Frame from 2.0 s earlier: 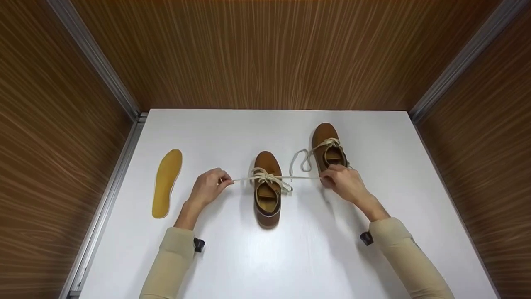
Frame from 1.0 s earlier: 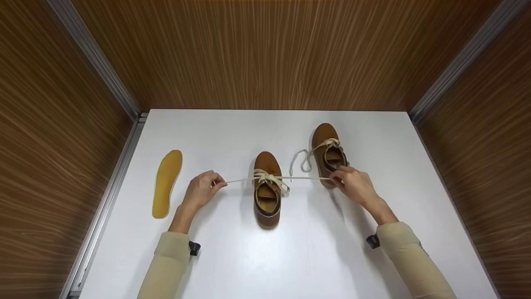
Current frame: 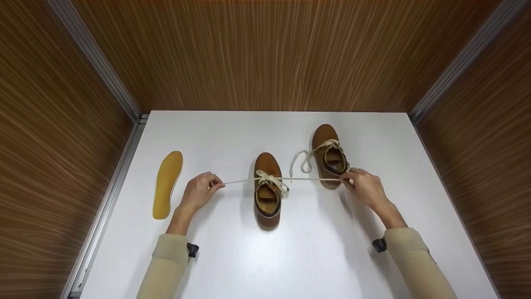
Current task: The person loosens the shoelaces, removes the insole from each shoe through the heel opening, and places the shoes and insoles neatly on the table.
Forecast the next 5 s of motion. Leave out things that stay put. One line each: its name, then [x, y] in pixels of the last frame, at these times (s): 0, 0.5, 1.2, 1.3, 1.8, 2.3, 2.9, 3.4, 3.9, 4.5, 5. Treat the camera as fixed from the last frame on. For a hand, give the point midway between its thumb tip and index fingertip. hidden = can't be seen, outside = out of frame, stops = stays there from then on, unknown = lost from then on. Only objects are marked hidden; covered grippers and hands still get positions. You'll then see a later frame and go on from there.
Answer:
left hand: [228, 184] [226, 185] [219, 185] [218, 185] [214, 186] [209, 186] [200, 187] [206, 193] [215, 190] [244, 183] [258, 181]
right hand: [346, 179] [349, 178] [359, 176] [361, 176] [367, 177] [370, 178] [378, 178] [368, 187] [354, 187] [314, 188] [294, 183]

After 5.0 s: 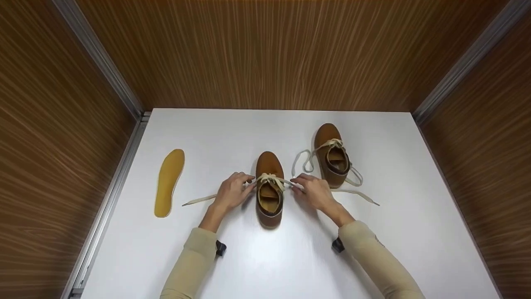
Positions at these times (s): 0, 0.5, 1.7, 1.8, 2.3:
left hand: [259, 180] [258, 183] [244, 180] [242, 180] [227, 179]
right hand: [296, 183] [293, 183] [309, 179] [311, 178] [327, 176]

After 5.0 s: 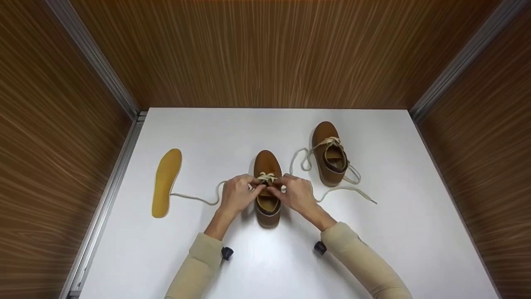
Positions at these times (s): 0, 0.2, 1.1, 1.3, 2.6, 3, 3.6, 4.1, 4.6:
right hand: [277, 185] [277, 185] [283, 183] [284, 183] [289, 183] [285, 183] stops

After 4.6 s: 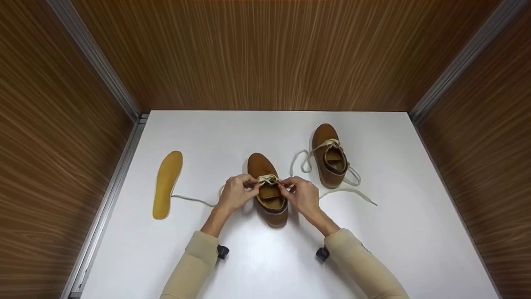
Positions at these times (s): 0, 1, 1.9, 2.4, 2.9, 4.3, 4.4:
yellow insole: [273, 202] [277, 201] [277, 201] [279, 198] [282, 190] [284, 182] [284, 182]
right hand: [285, 182] [283, 202] [284, 206] [289, 202] [293, 192] [296, 176] [294, 175]

